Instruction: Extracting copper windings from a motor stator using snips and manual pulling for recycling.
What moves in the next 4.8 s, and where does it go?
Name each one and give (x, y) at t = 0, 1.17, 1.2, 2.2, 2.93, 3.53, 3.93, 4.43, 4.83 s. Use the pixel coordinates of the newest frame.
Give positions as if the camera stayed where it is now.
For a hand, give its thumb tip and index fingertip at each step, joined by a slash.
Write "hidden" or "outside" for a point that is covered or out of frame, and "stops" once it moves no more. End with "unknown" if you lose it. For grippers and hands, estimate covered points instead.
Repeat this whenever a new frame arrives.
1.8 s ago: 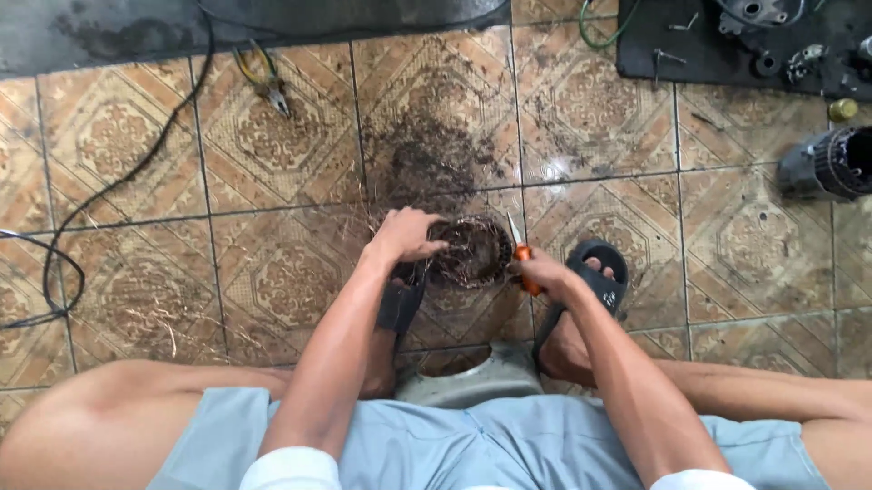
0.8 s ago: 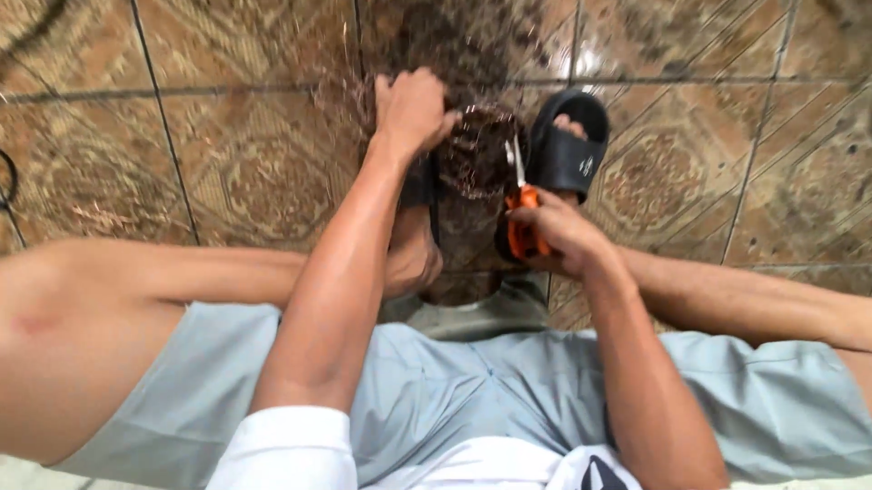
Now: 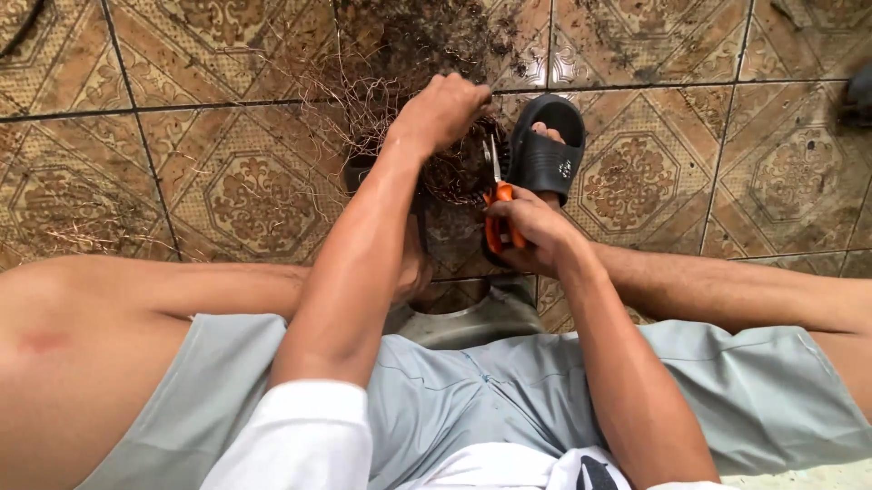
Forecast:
motor stator ring with copper windings: (463, 161) (469, 163) (469, 160) (469, 157) (481, 146) (487, 155) (484, 152) (487, 151) (463, 164)
orange-handled long-nose pliers: (499, 197) (515, 195) (513, 193) (517, 185) (526, 175) (526, 155) (537, 154) (543, 156) (534, 158)
left hand: (484, 107)/(472, 108) (507, 98)/(495, 88) (505, 96)/(493, 85) (489, 142)/(483, 93) (459, 118)/(468, 76) (468, 125)/(480, 99) (469, 131)/(481, 109) (469, 129)/(483, 109) (488, 173)/(467, 160)
right hand: (496, 210)/(487, 200) (504, 197)/(499, 197) (501, 200)/(497, 197) (508, 187)/(512, 189) (523, 190)/(528, 192) (533, 164)/(543, 161) (527, 171)/(565, 132) (536, 168)/(575, 130) (545, 176)/(556, 160)

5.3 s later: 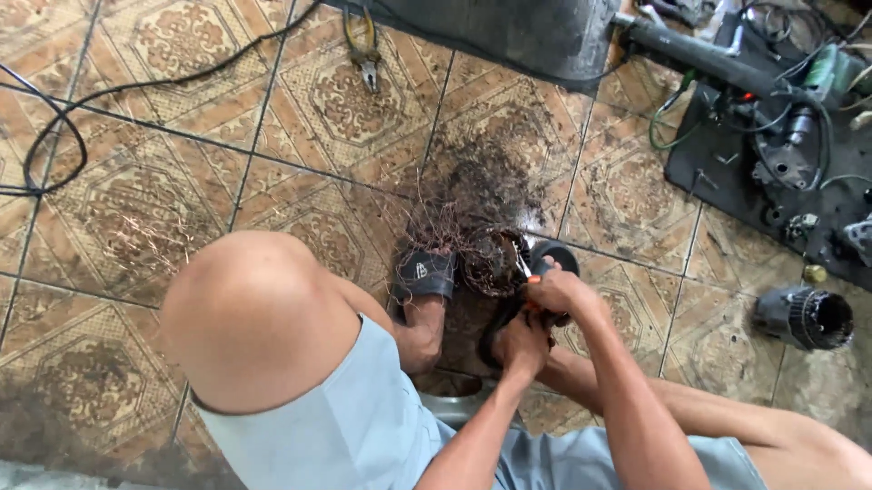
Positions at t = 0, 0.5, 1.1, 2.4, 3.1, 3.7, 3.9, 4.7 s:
motor stator ring with copper windings: (493, 260) (493, 260) (493, 260) (499, 275) stops
orange-handled long-nose pliers: (531, 278) (532, 274) (531, 264) (533, 281) (533, 280) (544, 283) (546, 290) (540, 298)
left hand: (533, 311)/(534, 325) (528, 299)/(543, 314) (530, 292)/(546, 307) (496, 235)/(498, 235) (488, 252)/(493, 254) (504, 241)/(514, 228) (505, 250)/(516, 246) (502, 249)/(515, 224)
right hand: (547, 294)/(540, 288) (516, 284)/(545, 285) (518, 271)/(539, 280) (535, 282)/(551, 273) (545, 290)/(547, 286) (531, 302)/(552, 288) (548, 303)/(550, 306) (536, 305)/(537, 305)

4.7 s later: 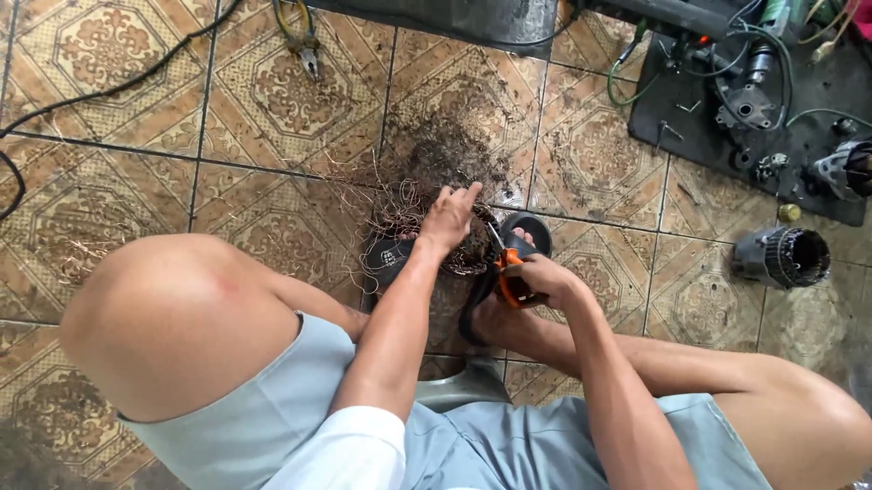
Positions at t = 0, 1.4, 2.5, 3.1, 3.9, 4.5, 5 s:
motor stator ring with copper windings: (470, 240) (467, 238) (467, 234) (472, 235) (471, 232) (455, 236) (463, 206)
orange-handled long-nose pliers: (508, 260) (496, 253) (521, 234) (526, 237) (513, 243) (542, 229) (538, 250)
left hand: (466, 216)/(476, 188) (460, 222)/(464, 198) (451, 210)/(459, 208) (456, 211)/(464, 208) (461, 206)/(463, 190) (449, 219)/(441, 193) (440, 197)/(453, 177)
right hand: (503, 268)/(507, 268) (503, 236)/(498, 251) (515, 244)/(517, 245) (521, 247)/(522, 247) (513, 241)/(515, 237) (527, 247)/(540, 259) (534, 265)/(535, 259)

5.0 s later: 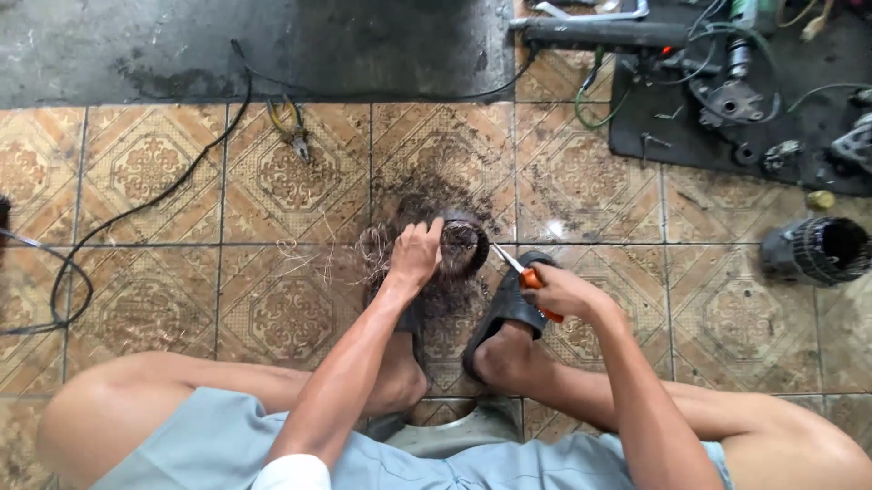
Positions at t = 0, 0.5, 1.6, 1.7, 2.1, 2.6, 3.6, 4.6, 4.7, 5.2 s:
motor stator ring with copper windings: (458, 246) (471, 238) (470, 250) (467, 250) (456, 243) (374, 206) (383, 207) (390, 203) (387, 205) (385, 192)
orange-handled long-nose pliers: (527, 278) (526, 286) (457, 432) (464, 427) (496, 365) (558, 327) (520, 344) stops
left hand: (430, 243)/(438, 222) (452, 246)/(461, 206) (458, 273)/(459, 223) (455, 271)/(457, 223) (427, 245)/(440, 213) (335, 218)/(338, 172) (345, 222)/(357, 169) (353, 222)/(366, 160) (348, 223)/(362, 162) (346, 212)/(360, 153)
right hand: (533, 292)/(535, 286) (517, 306)/(530, 299) (468, 452)/(469, 430) (471, 447)/(474, 425) (498, 383)/(510, 371) (506, 344)/(501, 327) (428, 281)/(416, 266) (463, 238)/(463, 242) (445, 274)/(454, 286) (413, 262)/(418, 266)

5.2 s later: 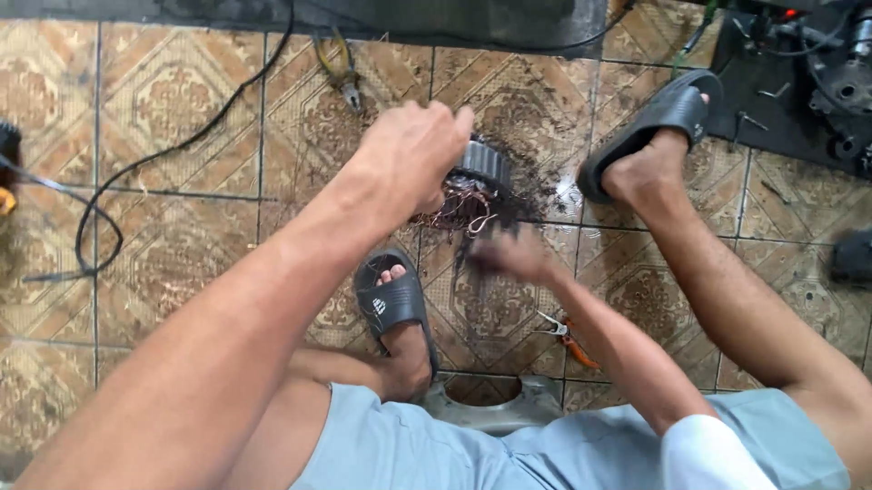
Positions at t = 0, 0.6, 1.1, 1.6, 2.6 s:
motor stator ring with copper windings: (471, 176) (471, 190) (487, 192) (503, 209) (512, 182)
orange-handled long-nose pliers: (568, 338) (568, 338) (568, 338) (540, 326) (576, 326)
left hand: (422, 195)/(445, 125) (417, 195)/(437, 138) (442, 193)/(467, 146) (470, 203)/(490, 176) (491, 205)/(474, 152)
right hand: (468, 250)/(469, 252) (441, 240)/(437, 243) (569, 323)/(568, 300) (542, 307)/(545, 305) (594, 329)/(594, 335)

